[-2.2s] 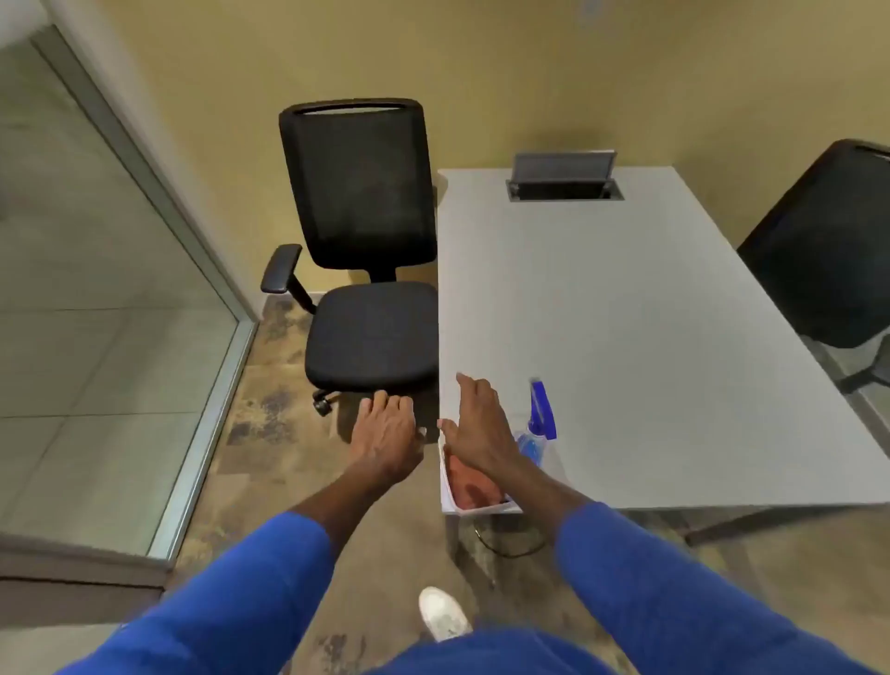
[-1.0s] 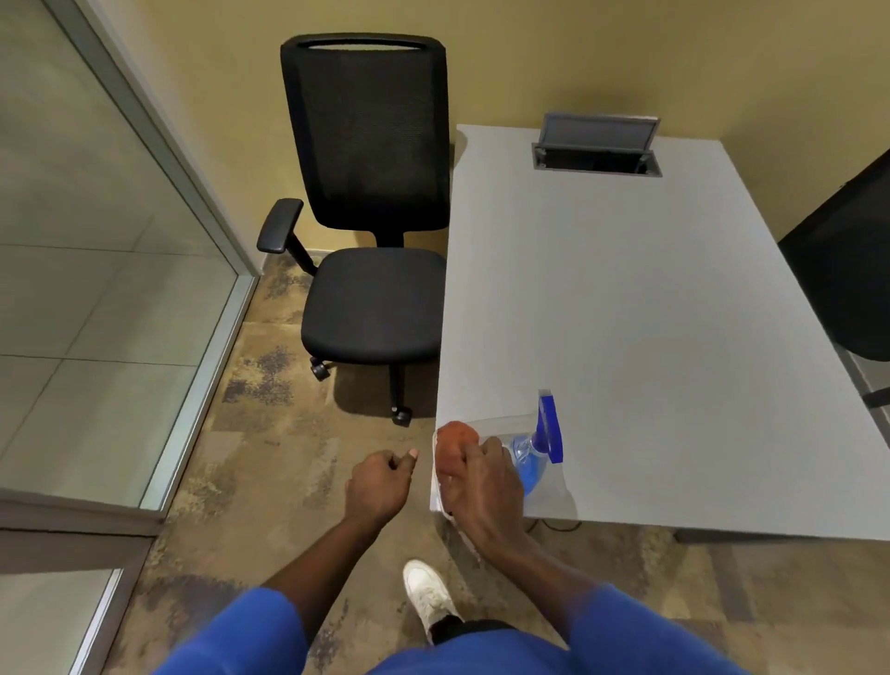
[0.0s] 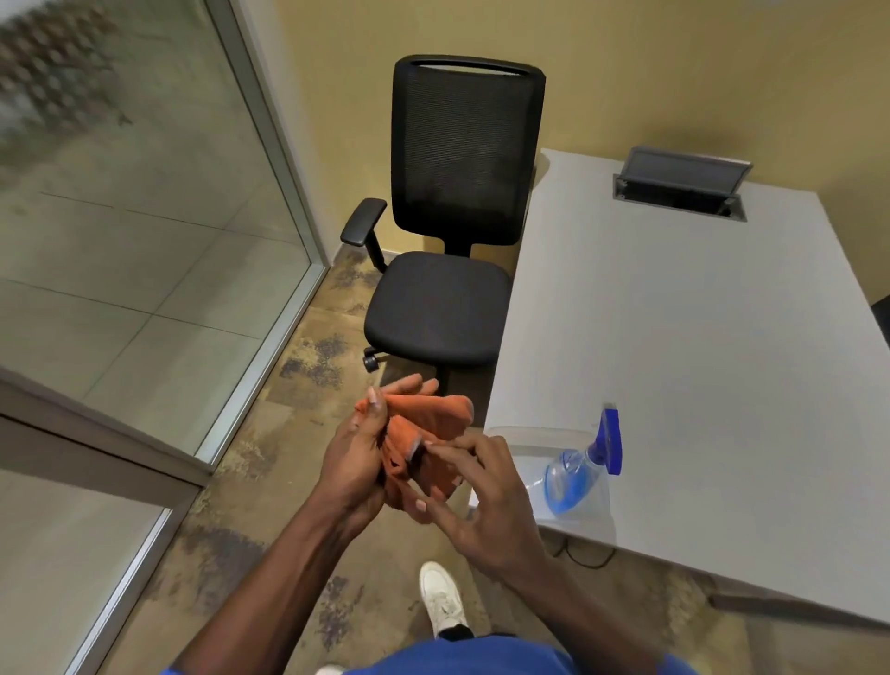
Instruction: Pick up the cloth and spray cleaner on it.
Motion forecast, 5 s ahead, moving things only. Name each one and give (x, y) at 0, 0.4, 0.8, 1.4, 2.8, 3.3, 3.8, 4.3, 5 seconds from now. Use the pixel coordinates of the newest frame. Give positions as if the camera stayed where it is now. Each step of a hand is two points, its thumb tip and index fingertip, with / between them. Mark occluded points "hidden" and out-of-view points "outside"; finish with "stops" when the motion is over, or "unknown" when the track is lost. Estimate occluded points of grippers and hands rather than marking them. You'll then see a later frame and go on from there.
orange cloth: (423, 445) (422, 445) (398, 423) (427, 469) (437, 463) (400, 429) (398, 428) (408, 435) (430, 456)
blue spray bottle: (583, 465) (583, 465) (583, 465) (583, 465) (581, 461) (554, 468) (523, 478) (522, 473) (594, 430)
left hand: (373, 392)/(412, 386) (368, 391)/(402, 376) (326, 373)/(358, 348) (427, 441)/(438, 448) (423, 461)/(433, 446) (381, 434)/(399, 411) (382, 432)/(397, 413) (392, 437)/(406, 418) (412, 456)/(422, 436)
right hand: (416, 495)/(432, 439) (422, 478)/(443, 428) (456, 500)/(449, 488) (445, 424)/(450, 417) (572, 438)/(592, 413) (495, 452)/(503, 421) (461, 479)/(470, 442) (463, 473)/(470, 430) (584, 414)/(591, 396)

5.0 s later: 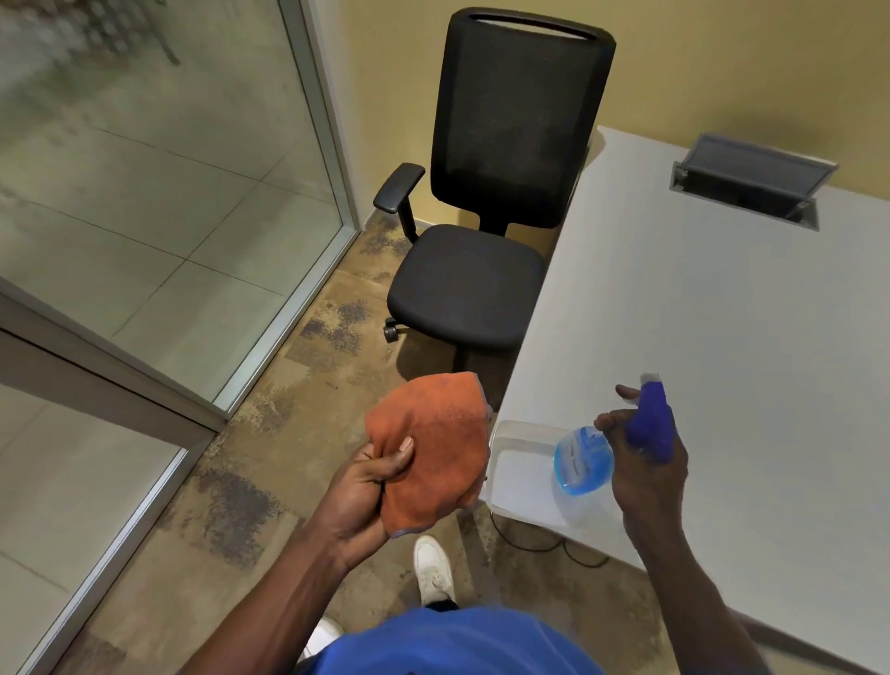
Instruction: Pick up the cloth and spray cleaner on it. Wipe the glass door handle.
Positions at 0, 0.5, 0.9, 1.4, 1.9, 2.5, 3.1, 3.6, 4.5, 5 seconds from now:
orange cloth: (435, 448) (429, 471) (399, 483) (224, 519) outside outside outside outside outside outside
blue spray bottle: (615, 443) (607, 458) (601, 463) (601, 463) hidden hidden hidden hidden hidden hidden
left hand: (417, 445)/(431, 424) (417, 463)/(432, 443) (384, 474)/(401, 453) (212, 512)/(236, 475) outside outside outside outside outside outside
right hand: (606, 424)/(616, 405) (598, 441)/(616, 426) (583, 485)/(635, 476) (226, 493)/(248, 476) outside outside outside outside outside outside

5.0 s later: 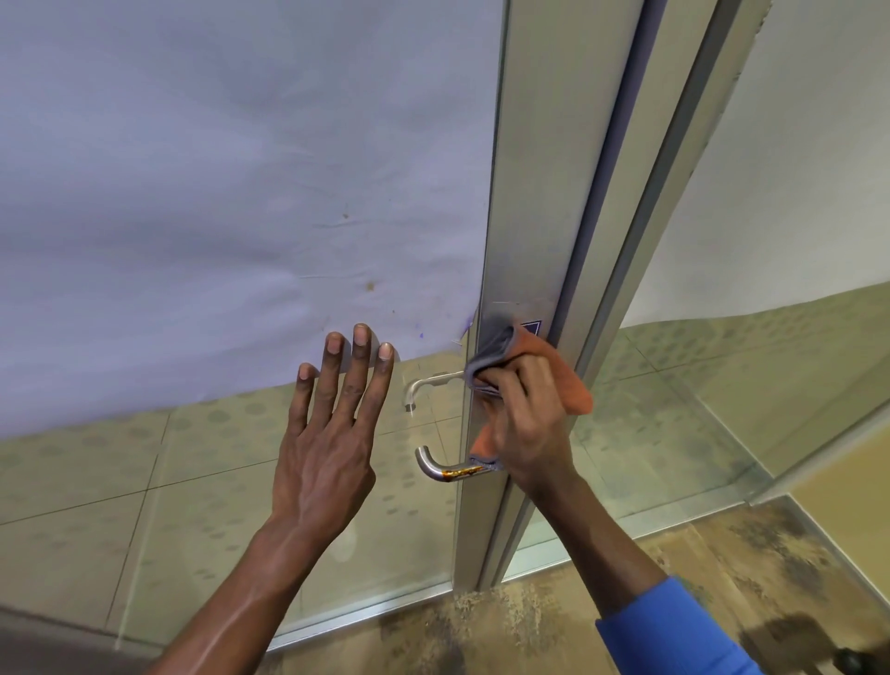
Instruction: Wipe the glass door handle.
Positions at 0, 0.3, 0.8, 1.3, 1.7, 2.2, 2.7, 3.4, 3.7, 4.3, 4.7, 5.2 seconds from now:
orange cloth: (528, 362) (529, 324) (539, 334) (535, 371) (531, 388) (531, 343) (520, 467) (508, 432) (481, 491) (495, 491) (488, 450) (510, 432)
right hand: (505, 380)/(494, 372) (554, 326)/(541, 312) (542, 337)/(540, 332) (527, 389)/(525, 378) (502, 412)/(489, 411) (501, 368)/(487, 355) (509, 465)/(504, 439) (506, 518)/(487, 445) (498, 483)/(528, 436) (517, 491)/(528, 443) (484, 538)/(450, 461) (516, 514)/(502, 438)

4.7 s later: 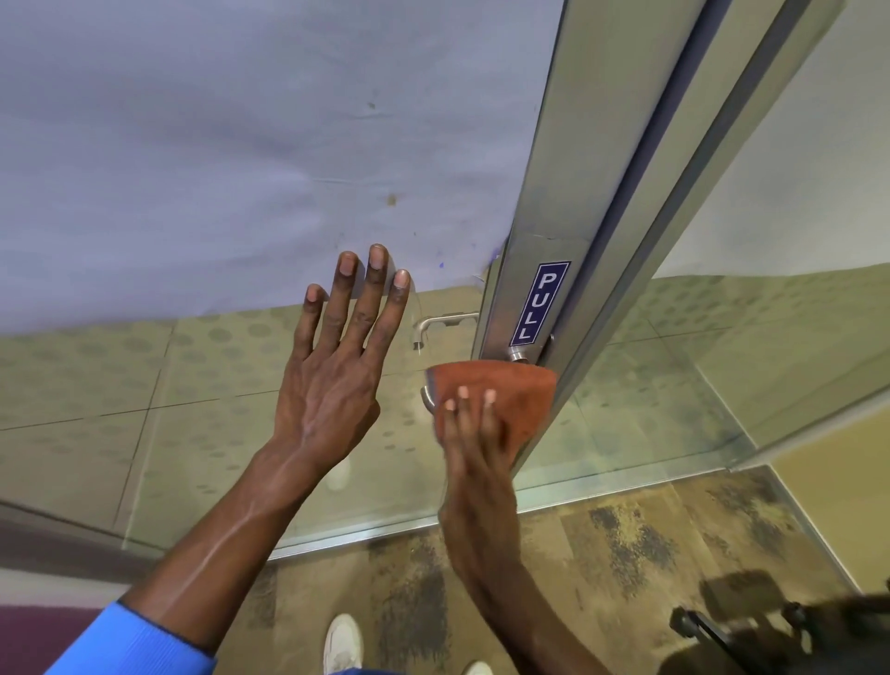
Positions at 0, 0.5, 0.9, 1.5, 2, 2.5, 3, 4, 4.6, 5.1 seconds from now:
orange cloth: (495, 394) (518, 379) (458, 438) (500, 431) (528, 390) (524, 374) (554, 354) (526, 307) (527, 334) (533, 320)
right hand: (483, 478)/(455, 401) (516, 459)/(510, 383) (466, 443)/(506, 405) (520, 451)/(532, 397) (526, 489)/(511, 403) (488, 447)/(514, 387) (562, 359)/(584, 322) (525, 337)/(522, 308) (506, 357)/(501, 348) (517, 368)/(504, 355)

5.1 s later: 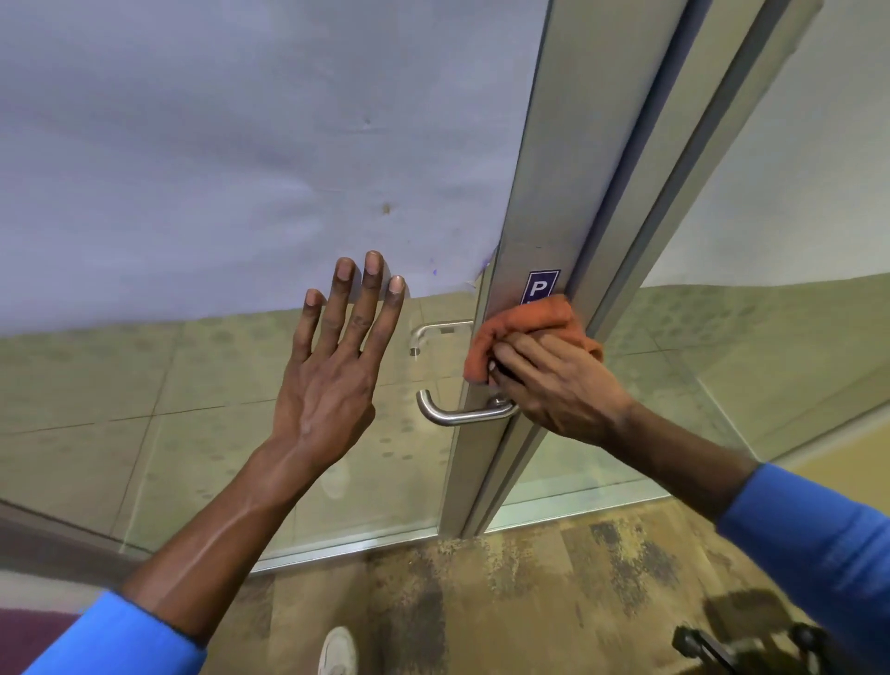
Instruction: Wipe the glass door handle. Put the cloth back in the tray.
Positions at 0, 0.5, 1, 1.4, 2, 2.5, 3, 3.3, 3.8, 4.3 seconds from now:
orange cloth: (526, 327) (565, 305) (491, 432) (472, 414) (474, 426) (516, 450) (486, 446) (484, 500) (575, 624) outside
left hand: (318, 372)/(385, 275) (316, 368)/(382, 274) (315, 372)/(385, 275) (322, 372)/(388, 275) (317, 373)/(387, 276) (312, 396)/(378, 300) (322, 437)/(353, 342) (391, 475)/(372, 416) (538, 605)/(542, 610) outside
right hand: (510, 374)/(498, 361) (550, 329)/(529, 317) (505, 416)/(527, 383) (487, 416)/(510, 390) (482, 420)/(489, 402) (509, 454)/(506, 426) (512, 434)/(519, 403) (500, 488)/(497, 464) (593, 573)/(568, 542) outside

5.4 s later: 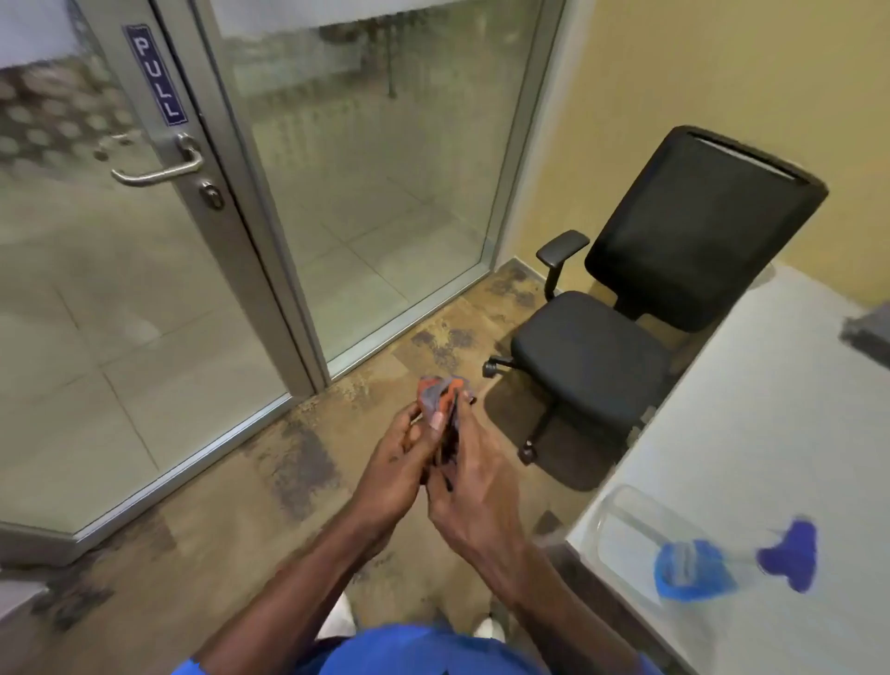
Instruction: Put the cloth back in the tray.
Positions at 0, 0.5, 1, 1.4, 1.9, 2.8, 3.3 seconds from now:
orange cloth: (444, 406) (601, 499) (634, 547) (630, 526) (637, 532) (619, 534) (617, 531)
left hand: (444, 413)/(445, 393) (588, 493)/(587, 476) (639, 537)/(637, 507) (628, 545)/(604, 517) (644, 538)/(626, 496) (673, 662)/(654, 575) (683, 645)/(654, 570)
right hand: (428, 456)/(462, 386) (636, 536)/(659, 487) (648, 507)/(661, 482) (646, 483)/(658, 483) (631, 498)/(653, 497) (629, 525)/(642, 506) (618, 536)/(629, 507)

